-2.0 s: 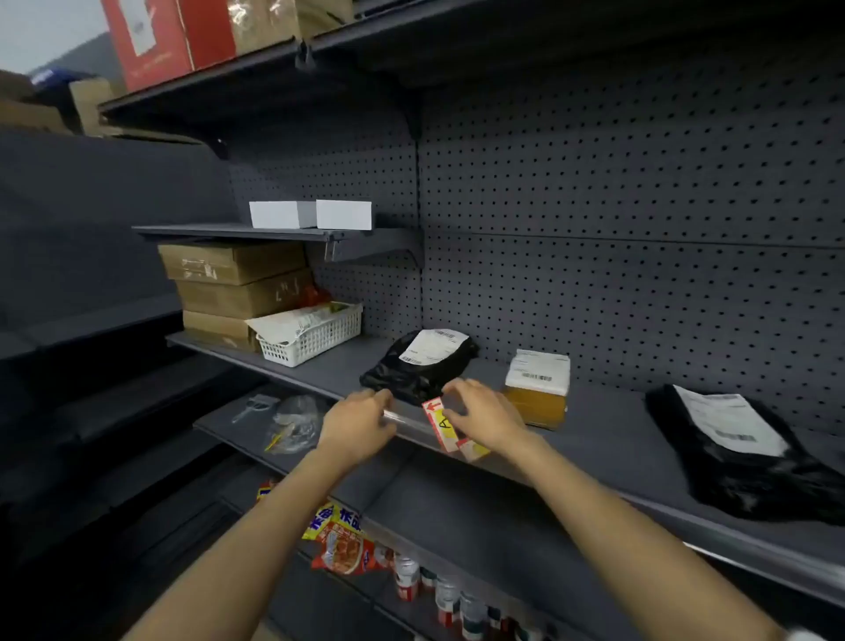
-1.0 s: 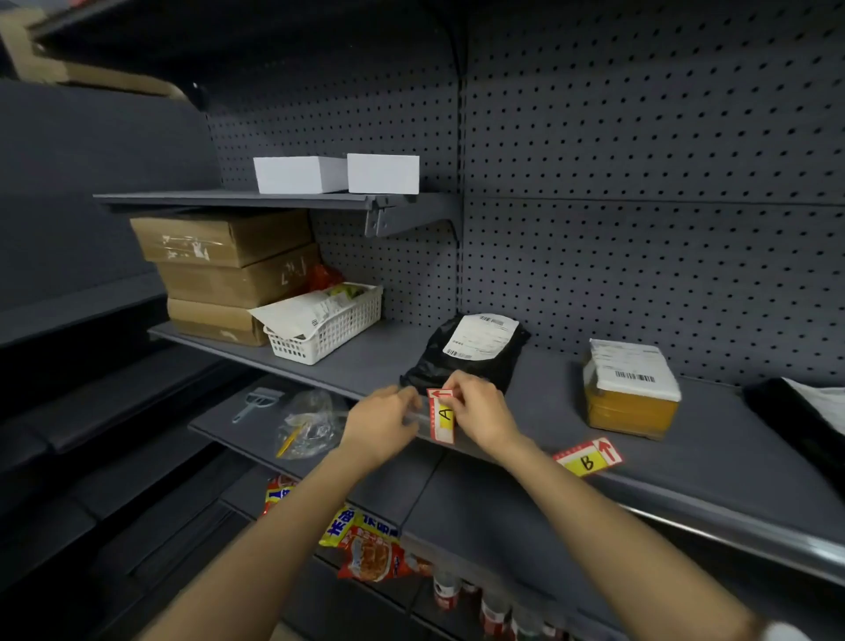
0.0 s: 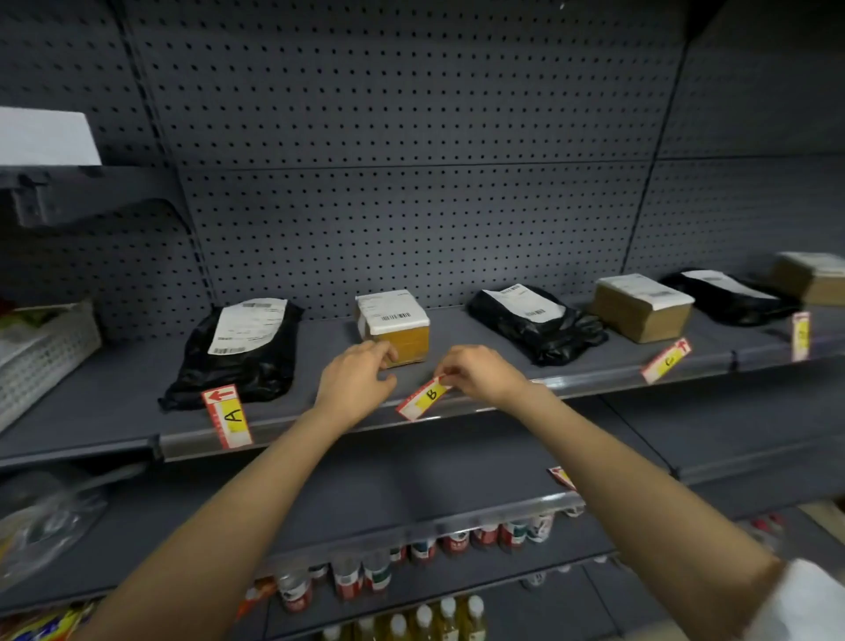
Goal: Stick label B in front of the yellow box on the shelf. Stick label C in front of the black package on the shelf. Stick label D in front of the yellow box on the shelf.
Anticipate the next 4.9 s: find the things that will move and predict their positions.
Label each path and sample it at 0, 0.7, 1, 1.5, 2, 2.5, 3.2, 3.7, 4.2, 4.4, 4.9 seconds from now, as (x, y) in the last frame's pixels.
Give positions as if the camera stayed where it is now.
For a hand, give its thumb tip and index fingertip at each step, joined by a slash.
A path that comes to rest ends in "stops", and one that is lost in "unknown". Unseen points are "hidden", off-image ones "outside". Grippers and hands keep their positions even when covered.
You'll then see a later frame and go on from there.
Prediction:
red and yellow label C: (665, 361) (665, 361) (665, 361) (661, 366) (591, 373) (604, 368) stops
red and yellow label D: (800, 336) (800, 336) (800, 336) (800, 336) (800, 336) (800, 336) (803, 332) (768, 339) (692, 331) (688, 328) (676, 347)
left hand: (388, 374)/(394, 360) (591, 402)/(596, 387) (642, 412)/(646, 400) (619, 347)/(622, 335) (555, 369)/(556, 356) (622, 400)/(621, 385) (778, 356)/(781, 346) (734, 318)/(736, 308) (680, 376)/(669, 356) (672, 383)/(672, 360) (682, 378)/(676, 372)
right hand: (443, 380)/(437, 375) (651, 413)/(642, 394) (719, 395)/(707, 378) (676, 347)/(673, 339) (594, 357)/(590, 359) (666, 389)/(658, 369) (829, 359)/(820, 340) (791, 318)/(784, 318) (729, 316)/(735, 310) (729, 311)/(733, 307) (708, 328)/(715, 323)

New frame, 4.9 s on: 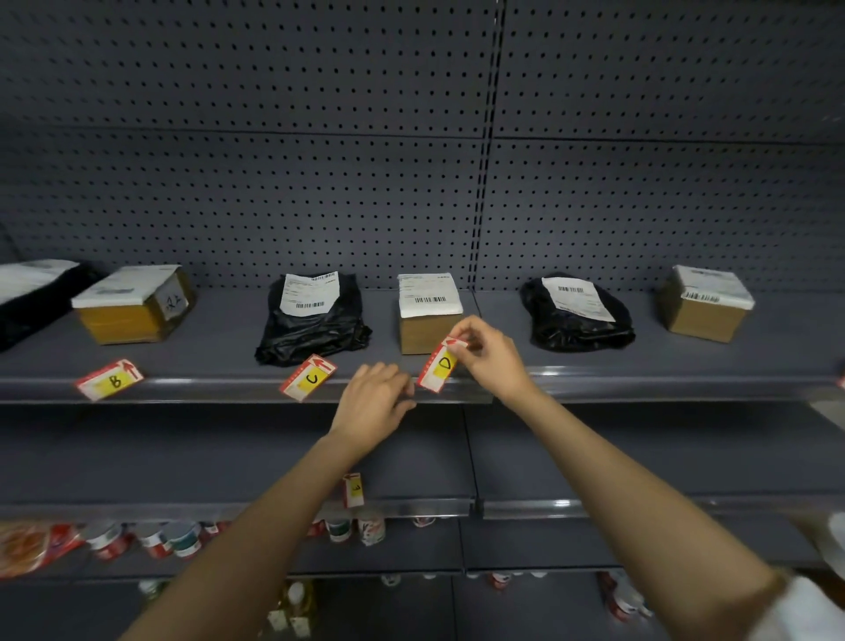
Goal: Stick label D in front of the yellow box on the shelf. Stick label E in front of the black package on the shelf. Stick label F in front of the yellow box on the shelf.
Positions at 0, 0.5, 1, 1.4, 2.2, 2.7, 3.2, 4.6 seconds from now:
red and yellow label E: (354, 489) (354, 489) (354, 489) (350, 489) (498, 455) (626, 366) (619, 364) (604, 366)
left hand: (412, 402)/(406, 394) (397, 424)/(395, 413) (309, 483)/(308, 468) (310, 496)/(313, 477) (456, 464)/(460, 454) (571, 402)/(580, 380) (583, 404)/(574, 377) (818, 415)/(822, 392)
right hand: (449, 347)/(451, 342) (427, 399)/(423, 394) (362, 503)/(361, 482) (355, 509)/(353, 483) (499, 463)/(493, 431) (640, 375)/(627, 354) (632, 357)/(636, 350) outside

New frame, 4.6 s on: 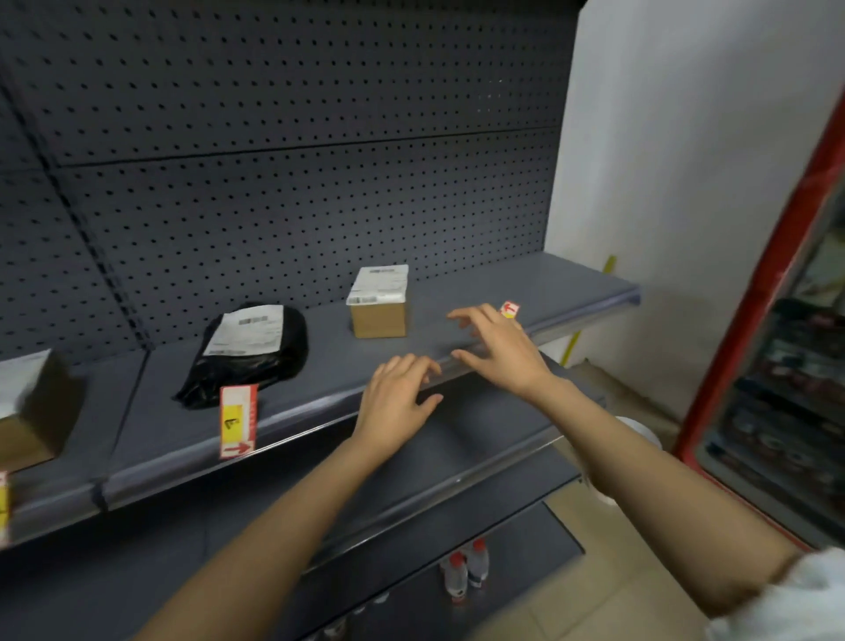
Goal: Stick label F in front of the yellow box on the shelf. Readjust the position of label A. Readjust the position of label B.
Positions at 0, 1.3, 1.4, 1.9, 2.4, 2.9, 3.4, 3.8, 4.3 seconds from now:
left hand: (439, 398)/(436, 376) (338, 430)/(322, 415) (288, 451)/(272, 440) outside unknown
right hand: (454, 352)/(450, 315) (385, 344)/(373, 321) (331, 362)/(314, 345) outside unknown

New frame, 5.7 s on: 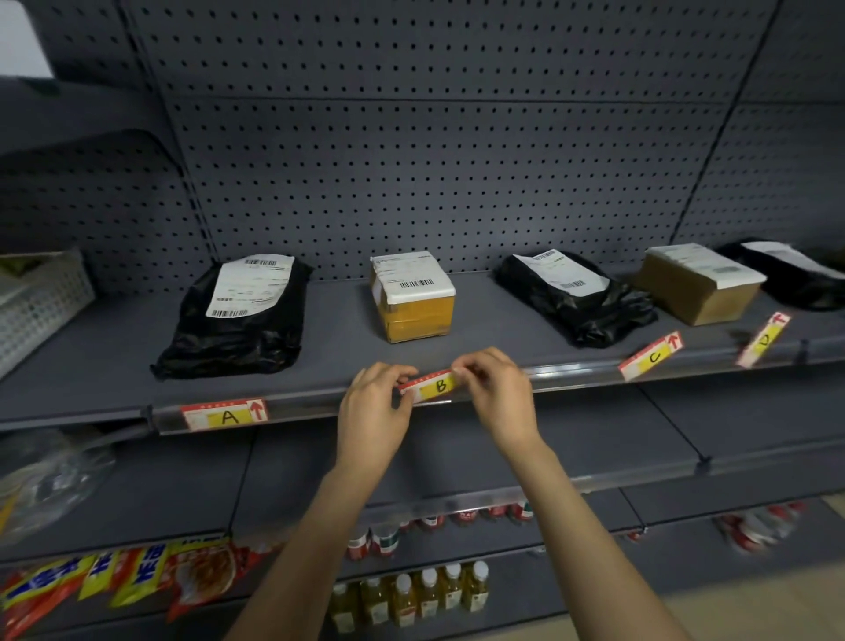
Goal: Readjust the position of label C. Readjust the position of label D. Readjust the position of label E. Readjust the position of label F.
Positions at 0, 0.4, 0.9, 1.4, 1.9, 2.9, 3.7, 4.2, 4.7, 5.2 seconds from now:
red and yellow label C: (651, 355) (651, 355) (651, 355) (643, 364) (598, 375) stops
red and yellow label D: (762, 340) (762, 340) (762, 340) (762, 340) (762, 340) (771, 340) (742, 360) (759, 359) stops
left hand: (412, 393)/(415, 373) (393, 402)/(400, 375) (560, 382)/(566, 356) (630, 377)/(627, 351) (601, 381)/(599, 355) (722, 362)/(726, 330) (740, 375)/(727, 346) (795, 356)/(788, 331) outside outside
right hand: (458, 368)/(456, 369) (461, 391)/(454, 379) (611, 364)/(605, 333) (685, 349)/(677, 346) (635, 364)/(632, 359) (785, 343)/(785, 306) (773, 350)/(767, 346) (839, 335)/(825, 322) outside outside

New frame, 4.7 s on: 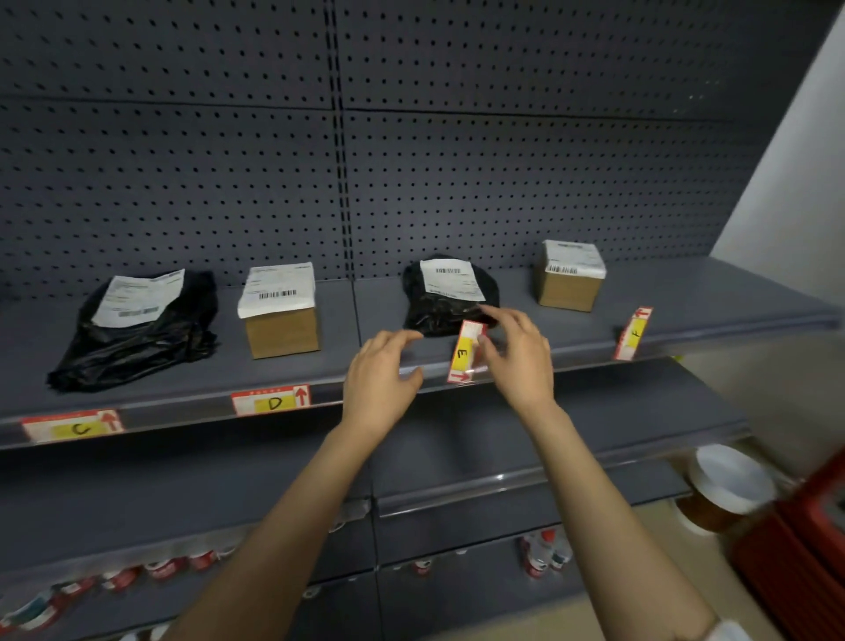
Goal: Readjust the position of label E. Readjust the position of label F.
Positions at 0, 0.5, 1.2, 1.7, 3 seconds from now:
red and yellow label E: (466, 352) (421, 364) (466, 369) (503, 370) (503, 370)
red and yellow label F: (634, 333) (634, 333) (634, 333) (634, 333) (604, 343)
left hand: (419, 369)/(418, 333) (407, 351)/(414, 333) (436, 365)/(440, 360) (471, 361)/(467, 349) (595, 349)/(595, 343)
right hand: (482, 337)/(484, 309) (428, 356)/(417, 345) (491, 354)/(482, 349) (550, 353)/(541, 332) (620, 320)/(618, 320)

